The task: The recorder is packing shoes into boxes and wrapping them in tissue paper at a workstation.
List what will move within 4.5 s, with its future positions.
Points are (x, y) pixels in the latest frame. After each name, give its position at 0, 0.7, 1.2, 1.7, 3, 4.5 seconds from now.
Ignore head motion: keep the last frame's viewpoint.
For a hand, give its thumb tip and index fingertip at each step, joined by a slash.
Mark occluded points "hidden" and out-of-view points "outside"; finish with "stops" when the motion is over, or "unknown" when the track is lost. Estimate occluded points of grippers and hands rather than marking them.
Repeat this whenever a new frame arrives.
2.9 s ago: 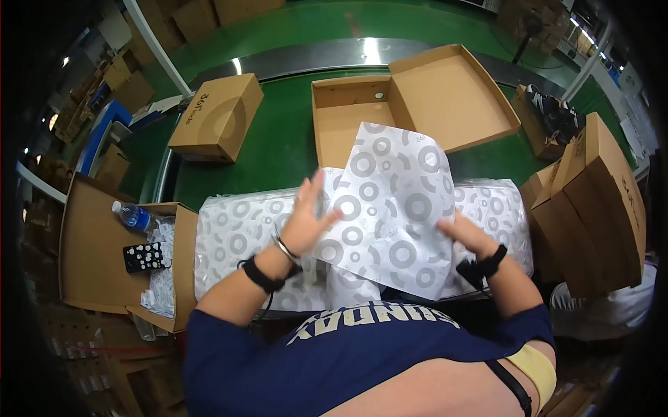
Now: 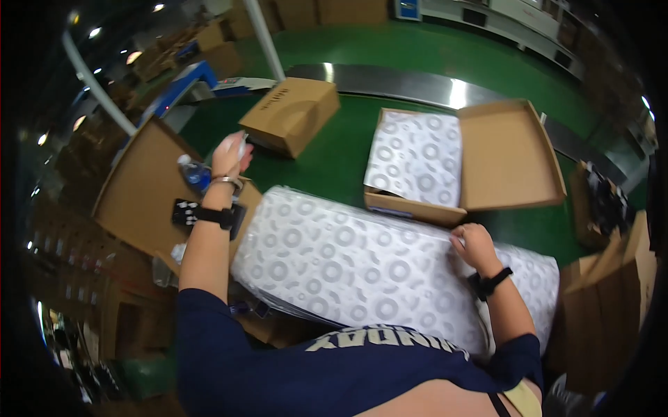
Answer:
brown 361 kids shoebox: (417, 172) (443, 161) (433, 161) (399, 159) (367, 139) (367, 139)
brown 361 kids shoebox: (584, 214) (584, 214) (580, 205) (524, 172) (461, 172) (461, 172)
black sneaker with round tag: (600, 198) (600, 198) (600, 198) (532, 147) (513, 149) (381, 294)
black and silver sneaker: (617, 203) (617, 203) (617, 203) (548, 162) (483, 148) (483, 148)
left hand: (235, 147)/(237, 146) (381, 174)/(373, 141) (368, 156)/(370, 132) (354, 136)/(346, 118) (424, 207)/(420, 152) (279, 264)/(253, 252)
right hand: (449, 239)/(453, 232) (547, 187)/(554, 192) (585, 219)/(590, 239) (508, 189)/(520, 204) (487, 180)/(502, 161) (435, 223)/(436, 217)

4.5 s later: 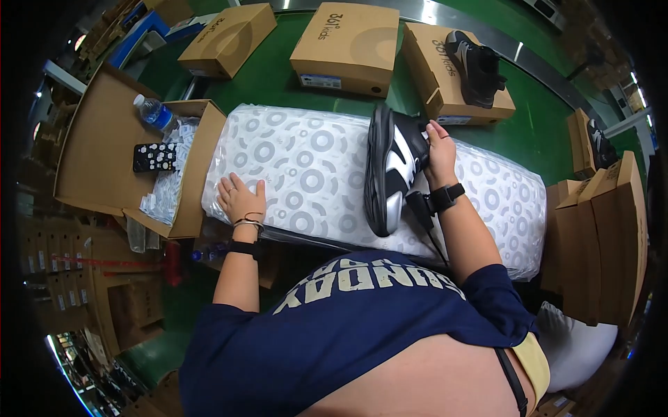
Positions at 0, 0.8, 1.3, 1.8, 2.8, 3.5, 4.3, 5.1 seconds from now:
brown 361 kids shoebox: (451, 78) (451, 78) (451, 78) (451, 78) (451, 78) (451, 78) (442, 55) (477, 56)
black and silver sneaker: (475, 69) (475, 69) (466, 67) (463, 68) (450, 198) hidden hidden hidden
patterned tissue paper sheet: (334, 177) (430, 156) (407, 176) (404, 159) (382, 168) (407, 181) (413, 175) (420, 179)
left hand: (259, 183)/(230, 175) (440, 191)/(465, 171) (435, 228)/(451, 214) (435, 225)/(451, 213) (399, 177)/(411, 152) (381, 112)/(367, 95) (421, 84)/(394, 59) (386, 192)/(381, 146)
right hand: (424, 125)/(423, 121) (479, 154)/(474, 126) (477, 79)/(490, 66) (464, 70)/(467, 63) (522, 239)/(524, 234) (492, 130)/(500, 113) (450, 93)/(462, 63) (453, 221)/(455, 187)

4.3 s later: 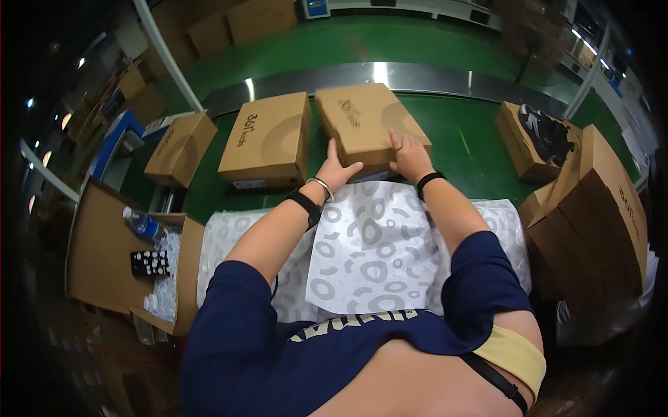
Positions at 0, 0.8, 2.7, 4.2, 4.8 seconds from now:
brown 361 kids shoebox: (371, 125) (353, 154) (353, 154) (302, 140) (168, 151)
black sneaker with round tag: (541, 133) (541, 133) (541, 133) (541, 133) (370, 115)
black and silver sneaker: (558, 137) (558, 137) (558, 137) (558, 137) (401, 129)
patterned tissue paper sheet: (374, 248) (374, 255) (344, 138) hidden hidden
left hand: (359, 161)/(332, 141) (342, 276)/(331, 234) (159, 241)/(158, 248) (357, 164)/(350, 144) (369, 100)/(367, 98)
right hand: (395, 155)/(397, 122) (412, 286)/(413, 250) (576, 340)/(585, 306) (436, 160)/(452, 164) (405, 99)/(403, 101)

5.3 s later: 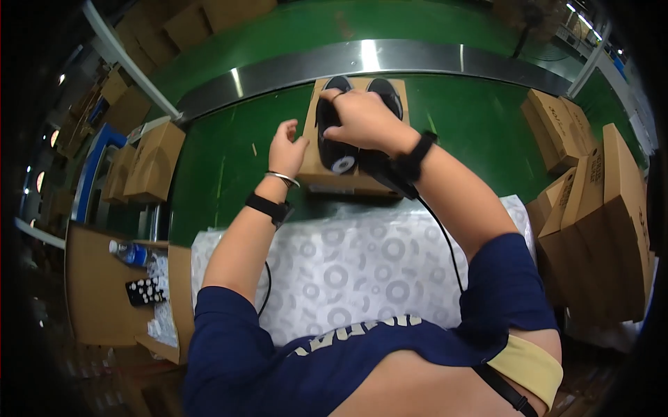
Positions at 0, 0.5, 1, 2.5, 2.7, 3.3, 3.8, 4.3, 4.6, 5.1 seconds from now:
brown 361 kids shoebox: (355, 151) (355, 151) (355, 151) (355, 151) (355, 151) (355, 151) (355, 151) (345, 132) (354, 131) (334, 152)
black sneaker with round tag: (337, 127) (274, 328) (294, 312) hidden hidden hidden hidden hidden hidden hidden
black and silver sneaker: (385, 109) (385, 109) (385, 109) (381, 268) (385, 287) (385, 287) hidden hidden hidden hidden
patterned tissue paper sheet: (360, 271) (360, 271) (360, 271) (333, 258) (333, 258) (335, 278) (344, 278) (335, 272) stops
left hand: (309, 135)/(300, 117) (270, 273)/(270, 258) (242, 289)/(216, 283) (350, 272)/(359, 242) (348, 275)/(359, 248) (343, 283)/(341, 235) (284, 231)/(285, 209) (280, 150)/(290, 140) (299, 159)/(293, 132) (294, 195)/(274, 163)
right hand: (341, 120)/(333, 98) (307, 209)/(312, 185) (338, 217)/(345, 208) (404, 308)/(403, 306) (481, 266)/(485, 254) (460, 288)/(456, 283) (434, 171)/(445, 152) (375, 154)/(402, 116) (392, 171)/(422, 132) (422, 174)/(429, 174)

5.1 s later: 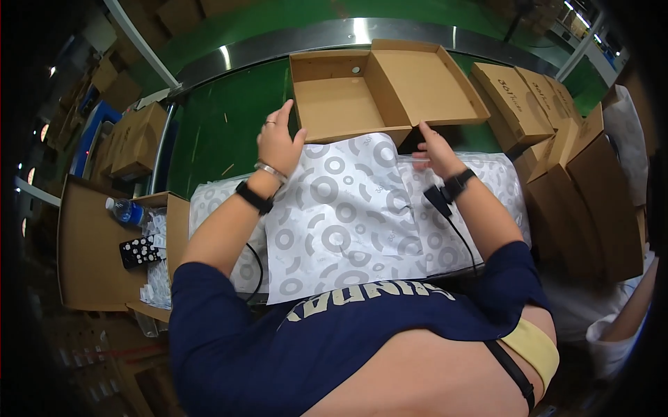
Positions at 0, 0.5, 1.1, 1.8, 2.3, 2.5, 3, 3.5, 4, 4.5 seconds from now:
brown 361 kids shoebox: (344, 99) (323, 93) (316, 109) (325, 103) (304, 111) (323, 98) (330, 109) stops
patterned tissue paper sheet: (342, 219) (348, 195) (304, 99) (304, 99) (304, 99) hidden hidden hidden hidden hidden
small white desiccant packet: hidden hidden hidden (158, 220) (333, 85) hidden hidden hidden hidden hidden
left hand: (305, 140)/(287, 110) (320, 220)/(296, 178) (259, 124)/(242, 98) (153, 225)/(150, 223) (260, 105)/(262, 108) (276, 110)/(264, 114) (384, 169)/(382, 140) (489, 302)/(489, 305) (525, 286)/(519, 291) (565, 226)/(550, 204)
right hand: (422, 125)/(427, 131) (396, 223)/(402, 184) (332, 152)/(327, 133) (343, 153)/(335, 130) (385, 126)/(385, 94) (365, 145)/(351, 113) (401, 113)/(402, 101) (562, 35)/(549, 30) (566, 158)/(564, 124) (636, 271)/(646, 258)

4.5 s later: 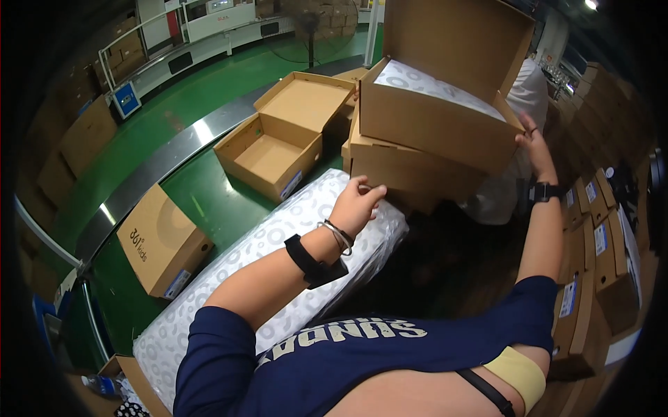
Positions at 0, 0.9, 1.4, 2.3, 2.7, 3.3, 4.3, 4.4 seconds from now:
large brown shoebox: (438, 117) (229, 169) (134, 248) (87, 258) stops
large tissue-wrapped pair of shoes: (436, 90) (224, 130) (122, 233) (132, 251) (105, 236) (177, 124) (212, 135) (212, 135)
left hand: (385, 187)/(368, 180) (174, 188)/(203, 179) (100, 272)/(116, 268) (121, 258)/(126, 261) (81, 235)/(88, 237) (101, 102)/(112, 114) (230, 163)/(228, 134) (196, 156)/(197, 132)
right hand: (516, 134)/(519, 113) (307, 252)/(290, 198) (168, 198)/(168, 178) (138, 239)/(145, 237) (106, 212)/(114, 212) (188, 55)/(188, 64) (237, 123)/(234, 110) (235, 118)/(231, 104)

